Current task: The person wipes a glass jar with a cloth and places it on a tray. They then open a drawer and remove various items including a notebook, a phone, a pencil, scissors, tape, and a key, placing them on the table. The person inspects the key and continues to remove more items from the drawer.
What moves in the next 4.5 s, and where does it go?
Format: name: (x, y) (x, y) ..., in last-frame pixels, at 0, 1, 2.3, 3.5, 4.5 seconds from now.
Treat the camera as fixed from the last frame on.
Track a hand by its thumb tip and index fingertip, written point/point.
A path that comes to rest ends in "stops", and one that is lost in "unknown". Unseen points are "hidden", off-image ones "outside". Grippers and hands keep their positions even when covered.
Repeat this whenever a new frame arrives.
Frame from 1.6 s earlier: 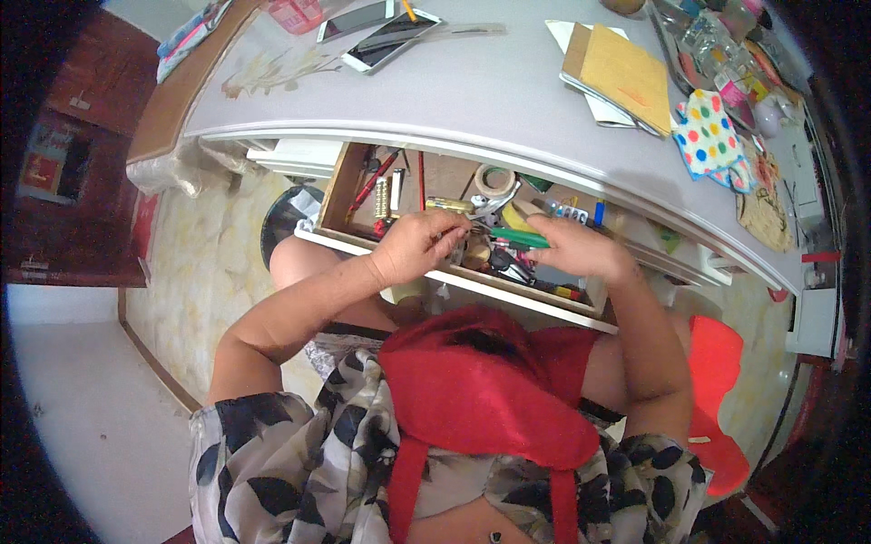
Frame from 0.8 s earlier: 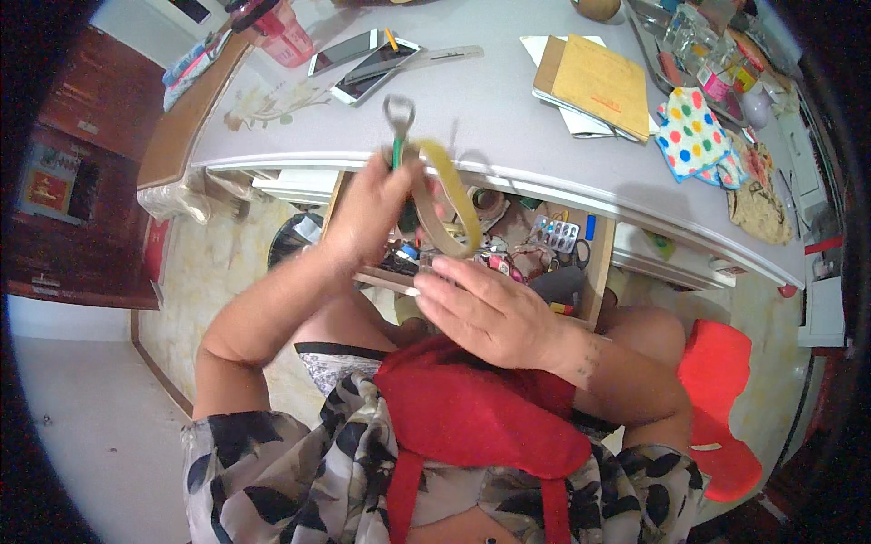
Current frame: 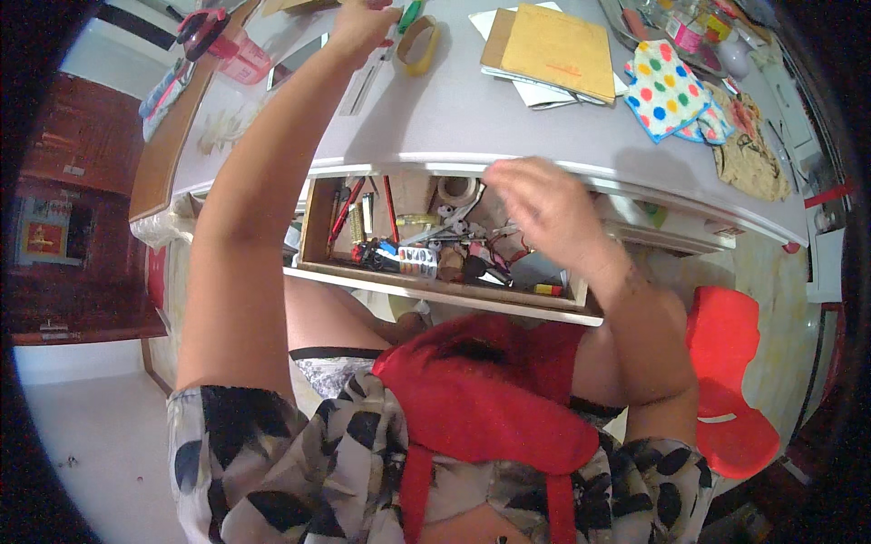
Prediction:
green-handled tool: (410, 15) (387, 17) stops
white masking tape roll: (457, 189) (460, 188) (382, 27) (435, 36) (435, 36)
left hand: (397, 12)/outside (466, 192)/(453, 172) (463, 43)/(435, 12) (493, 188)/(501, 169) (455, 262)/(447, 250)
right hand: (509, 200)/(495, 180) (517, 236)/(510, 209) (511, 239)/(501, 212) (535, 220)/(528, 186) (483, 245)/(481, 206)

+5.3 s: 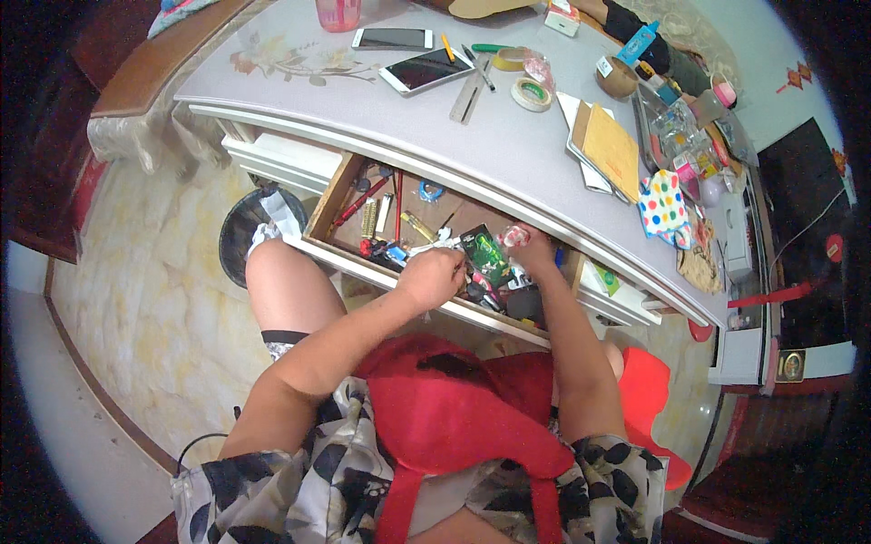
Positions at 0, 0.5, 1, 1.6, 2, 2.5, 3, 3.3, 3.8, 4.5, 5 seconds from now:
red and white plastic-wrapped packets: (516, 238) (540, 200) (571, 96) (555, 138) stops
bunch of gray case, yellow cutter and scissors: (525, 303) (525, 303) (525, 303) (525, 303) (525, 303) (524, 304) (527, 306) (527, 303) (582, 244) (544, 105) (548, 108)
right hand: (503, 250)/(510, 231) (539, 224)/(547, 190) (576, 128)/(573, 104) (517, 284)/(521, 245) (523, 282)/(525, 265) (536, 318)/(530, 290) (529, 326)/(521, 297) (527, 316)/(522, 290) (585, 272)/(574, 232) (577, 92)/(592, 77) (566, 211)/(560, 198)

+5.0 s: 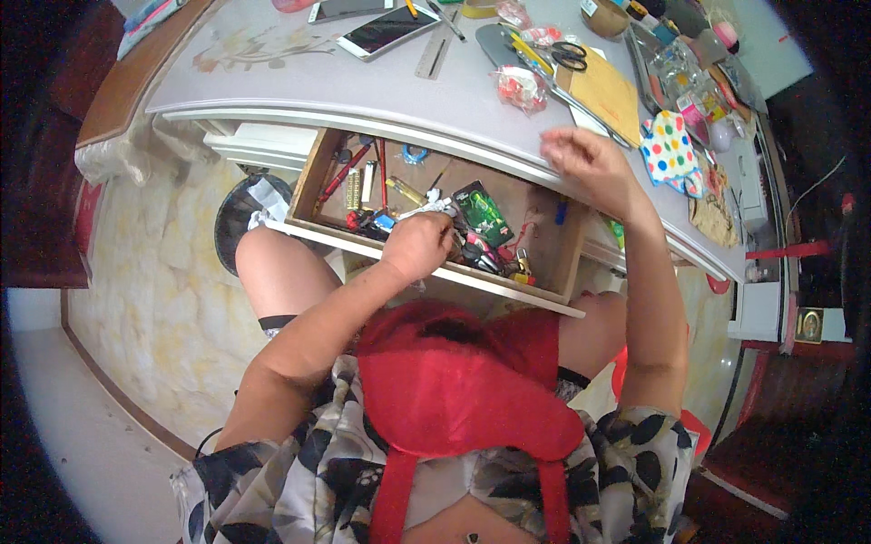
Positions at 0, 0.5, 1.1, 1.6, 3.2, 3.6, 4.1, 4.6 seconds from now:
red and white plastic-wrapped packets: (520, 88) (525, 56) (532, 48) stops
bunch of gray case, yellow cutter and scissors: (516, 49) (497, 35) (505, 25) stops
green and black packet: (482, 215) (482, 215) (482, 215) (476, 208) (499, 66) stops
silver metal scissors: hidden hidden hidden hidden (449, 219) (450, 221) (487, 181) (512, 49)
left hand: (450, 235)/(445, 229) (448, 232)/(440, 230) (446, 233)/(439, 230) (443, 229)/(437, 229) (410, 200)/(412, 189) (355, 187)/(355, 180) (358, 187)/(359, 182) (362, 187)/(364, 185)
right hand: (551, 158)/(544, 144) (493, 70)/(496, 42) (500, 151)/(488, 128) (491, 227)/(494, 216) (455, 249)/(463, 218) (467, 229)/(467, 224) (509, 196)/(505, 185) (530, 66)/(534, 60)

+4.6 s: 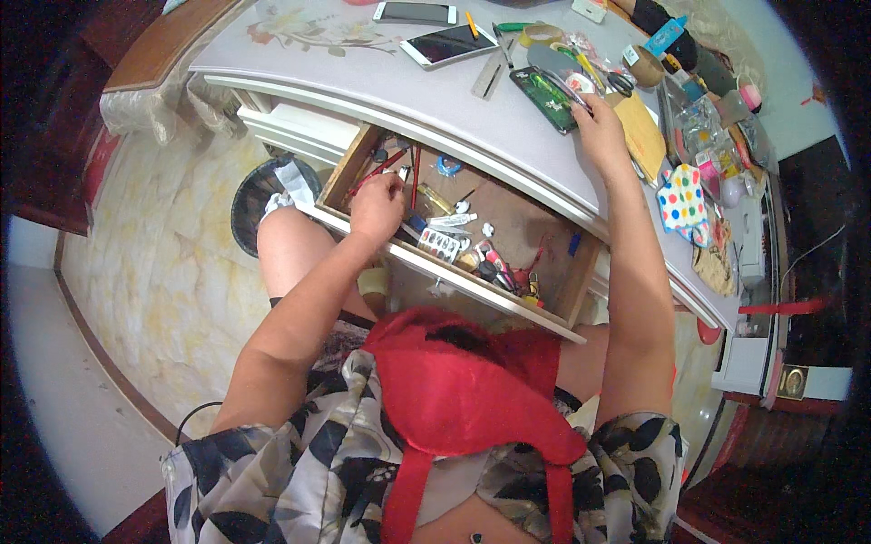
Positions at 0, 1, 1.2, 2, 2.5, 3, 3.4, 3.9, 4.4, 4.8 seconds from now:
silver metal scissors: (559, 86) (505, 50) (505, 50) (505, 50) (505, 50) (505, 50) (505, 50) hidden hidden hidden
pill blister pack with small white items: (440, 243) (440, 243) (440, 243) (435, 232) (532, 107) (522, 46) (486, 22) stops
red and yellow item with cord: (531, 299) (531, 299) (531, 299) (531, 299) (531, 299) (531, 299) (531, 299) (531, 299) (504, 287) (483, 277)
left hand: (396, 188)/(397, 187) (399, 190)/(401, 185) (399, 190)/(399, 187) (400, 192)/(403, 192) (400, 193)/(401, 192) (403, 192)/(404, 192) (399, 194)/(399, 192) (539, 272)/(555, 258) (507, 296)/(509, 292) (516, 271)/(517, 254)
right hand: (573, 105)/(576, 99) (483, 237)/(472, 222) (456, 251)/(452, 201) (443, 249)/(435, 229) (527, 130)/(523, 113) (526, 31)/(546, 23) (592, 146)/(588, 131) (617, 182)/(613, 175) stops

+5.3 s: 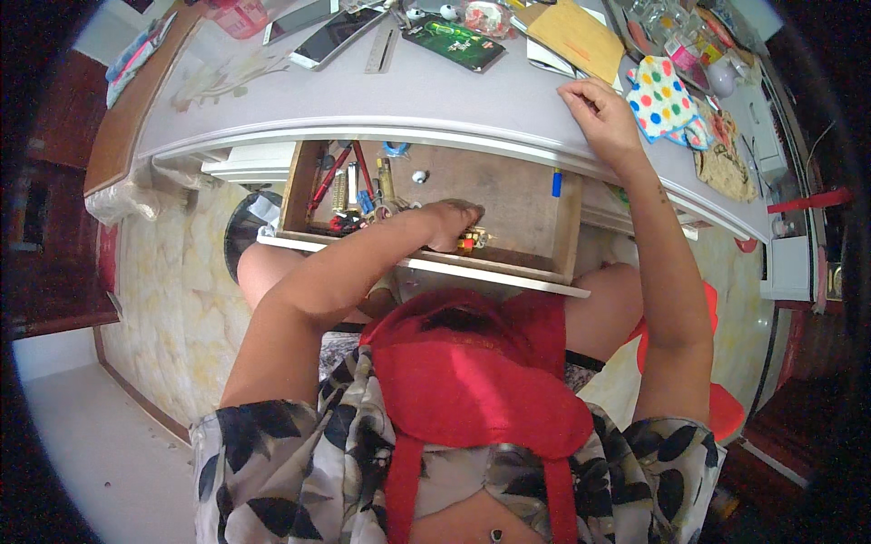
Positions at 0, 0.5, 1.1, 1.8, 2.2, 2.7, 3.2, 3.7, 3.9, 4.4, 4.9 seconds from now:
red and yellow item with cord: (471, 241) (454, 224) outside outside stops
small white and black ball: (419, 177) (419, 177) (419, 177) (419, 177) (422, 160) (421, 171) outside hidden hidden hidden hidden
left hand: (461, 249)/(474, 222) (448, 232)/(461, 212) outside (393, 184)/(401, 178) (417, 176)/(421, 159) (416, 188)/(436, 178) (363, 0)/outside (390, 207)/(407, 180) (391, 230)/(423, 181) (384, 237)/(414, 200) (393, 242)/(406, 224)

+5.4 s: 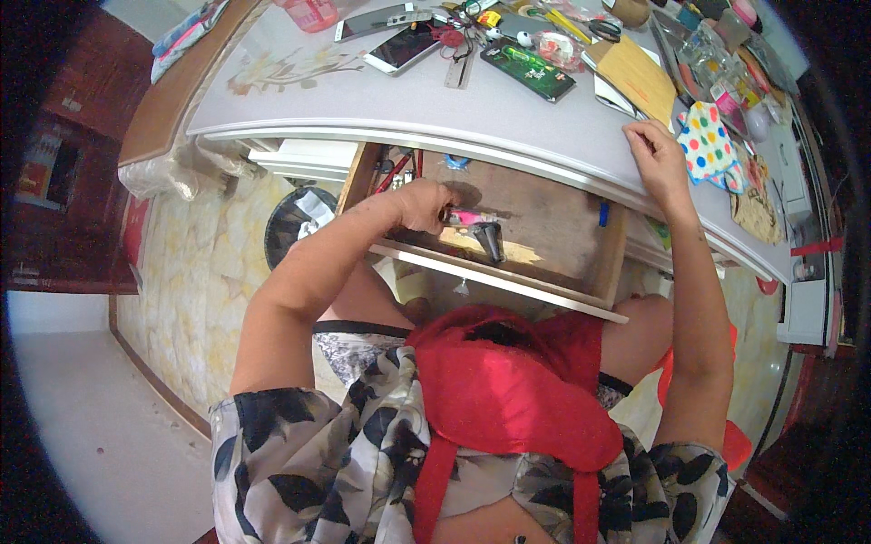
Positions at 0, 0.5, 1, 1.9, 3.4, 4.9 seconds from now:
bunch of pink tube, small tape and cords: (464, 218) (477, 181) (452, 30) (450, 39) stops
key with black head: (487, 239) (487, 239) (487, 239) (487, 239) (489, 244) (433, 15)
left hand: (440, 232)/(451, 210) (460, 198)/(466, 177) outside (459, 138)/(464, 141) (481, 238)/(488, 228) outside/(441, 2)

